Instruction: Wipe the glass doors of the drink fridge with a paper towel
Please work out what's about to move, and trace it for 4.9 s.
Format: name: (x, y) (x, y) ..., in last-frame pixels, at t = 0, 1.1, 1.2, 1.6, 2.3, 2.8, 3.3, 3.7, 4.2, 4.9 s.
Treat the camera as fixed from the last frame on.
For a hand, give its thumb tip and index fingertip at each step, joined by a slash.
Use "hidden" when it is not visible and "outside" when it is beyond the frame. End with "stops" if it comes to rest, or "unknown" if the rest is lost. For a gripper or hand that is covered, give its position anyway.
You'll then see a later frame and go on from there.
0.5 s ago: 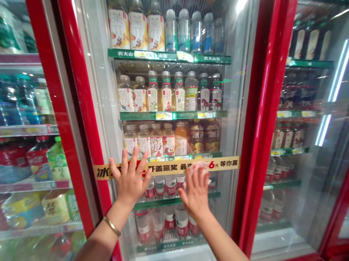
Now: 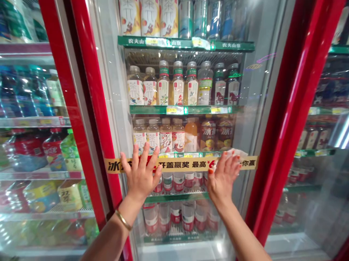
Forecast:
white paper towel: (231, 160) (248, 165) (231, 165) (245, 179) (209, 175) (203, 168) (138, 164) (144, 165) (140, 155) (181, 140)
left hand: (160, 164)/(159, 149) (157, 165)/(158, 151) (157, 166)/(158, 152) (154, 166)/(157, 153) (155, 175)/(154, 163) (160, 182)/(159, 167) (152, 174)/(143, 158) (161, 175)/(155, 159) (162, 167)/(149, 142) (192, 166)/(189, 135)
right hand: (209, 169)/(225, 155) (223, 173)/(240, 159) (209, 175)/(225, 161) (221, 185)/(236, 172) (193, 189)/(203, 172) (183, 179)/(194, 163) (219, 177)/(221, 160) (223, 172)/(230, 158) (223, 171)/(230, 156) (225, 166)/(234, 149)

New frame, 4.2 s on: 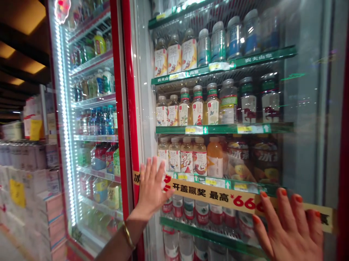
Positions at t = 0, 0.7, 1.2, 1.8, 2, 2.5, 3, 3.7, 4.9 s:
white paper towel: (156, 171) (194, 162) (191, 169) (161, 156) (175, 148) (190, 157) (187, 162) (184, 150) (202, 200)
left hand: (176, 187)/(165, 160) (207, 195)/(202, 158) (201, 201)/(201, 164) (179, 173)/(174, 149) (191, 170)/(179, 142) (204, 182)/(201, 152) (201, 187)/(199, 158) (206, 171)/(194, 146) (220, 230)/(219, 199)
right hand: (257, 215)/(265, 195) (256, 209)/(266, 187) (238, 189)/(250, 164) (237, 197)/(250, 170) (222, 172)/(223, 147) (215, 169)/(218, 141) (220, 170)/(223, 143) (233, 195)/(240, 175) (238, 198)/(243, 174)

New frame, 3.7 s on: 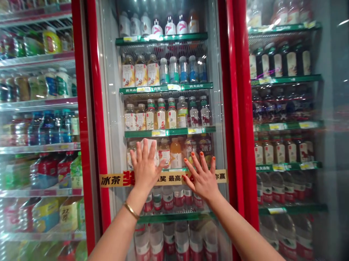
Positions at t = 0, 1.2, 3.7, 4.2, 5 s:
white paper towel: (149, 149) (164, 184) (136, 180) (135, 179) (127, 164)
left hand: (166, 162)/(156, 145) (176, 202)/(174, 180) (151, 187)/(138, 170) (151, 186)/(138, 170) (146, 174)/(131, 157)

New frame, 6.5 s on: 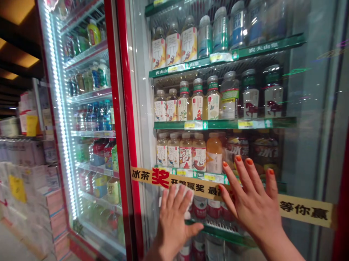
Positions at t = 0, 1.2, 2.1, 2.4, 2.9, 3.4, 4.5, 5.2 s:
white paper towel: (178, 200) (152, 176) (155, 179) (196, 209) (192, 210) (211, 221) (160, 201) (182, 192)
left hand: (197, 219)/(184, 185) (175, 187)/(156, 167) (173, 190)/(157, 170) (222, 241)/(210, 196) (215, 230)/(205, 192) (238, 252)/(229, 210) (179, 211)/(169, 193) (203, 213)/(183, 183)
right hand: (218, 187)/(225, 165) (230, 212)/(233, 193) (231, 212)/(234, 194) (232, 213)/(234, 194) (244, 218)/(255, 199) (256, 217)/(270, 199) stops

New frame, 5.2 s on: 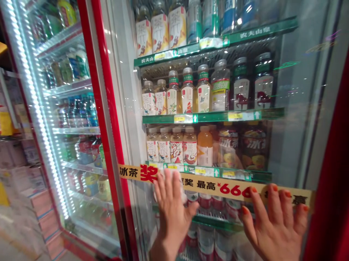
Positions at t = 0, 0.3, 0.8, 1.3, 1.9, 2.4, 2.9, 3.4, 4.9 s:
white paper towel: (171, 186) (152, 179) (165, 185) (167, 195) (174, 155) (214, 142) (241, 133) (258, 126) (139, 175)
left hand: (192, 205)/(172, 177) (173, 190)/(156, 173) (185, 195)/(170, 174) (185, 202)/(174, 183) (203, 175)/(186, 150) (249, 180)/(237, 138) (270, 182)/(276, 139) (298, 184)/(299, 130) (162, 184)/(144, 167)
right hand: (241, 207)/(255, 190) (240, 207)/(255, 190) (242, 205)/(255, 189) (242, 206)/(256, 191) (243, 206)/(256, 190) (261, 212)/(282, 199) (275, 222)/(316, 221) (285, 232)/(330, 235) (213, 186)/(220, 167)

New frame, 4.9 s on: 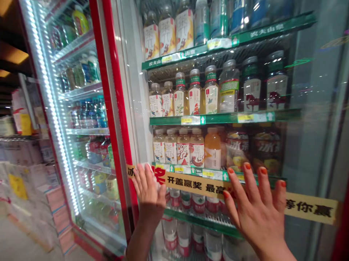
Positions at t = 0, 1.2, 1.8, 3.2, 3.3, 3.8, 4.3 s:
white paper towel: (147, 178) (185, 195) (199, 217) (181, 184) (195, 202) (217, 218) (215, 218)
left hand: (169, 187)/(152, 169) (207, 212)/(189, 181) (220, 239)/(207, 206) (201, 197)/(181, 171) (214, 217)/(198, 187) (243, 244)/(229, 205) (237, 237)/(223, 204)
right hand: (223, 191)/(231, 172) (223, 191)/(231, 171) (224, 192)/(232, 171) (228, 197)/(235, 177) (240, 206)/(248, 186) (257, 218)/(270, 203) (257, 218)/(269, 202)

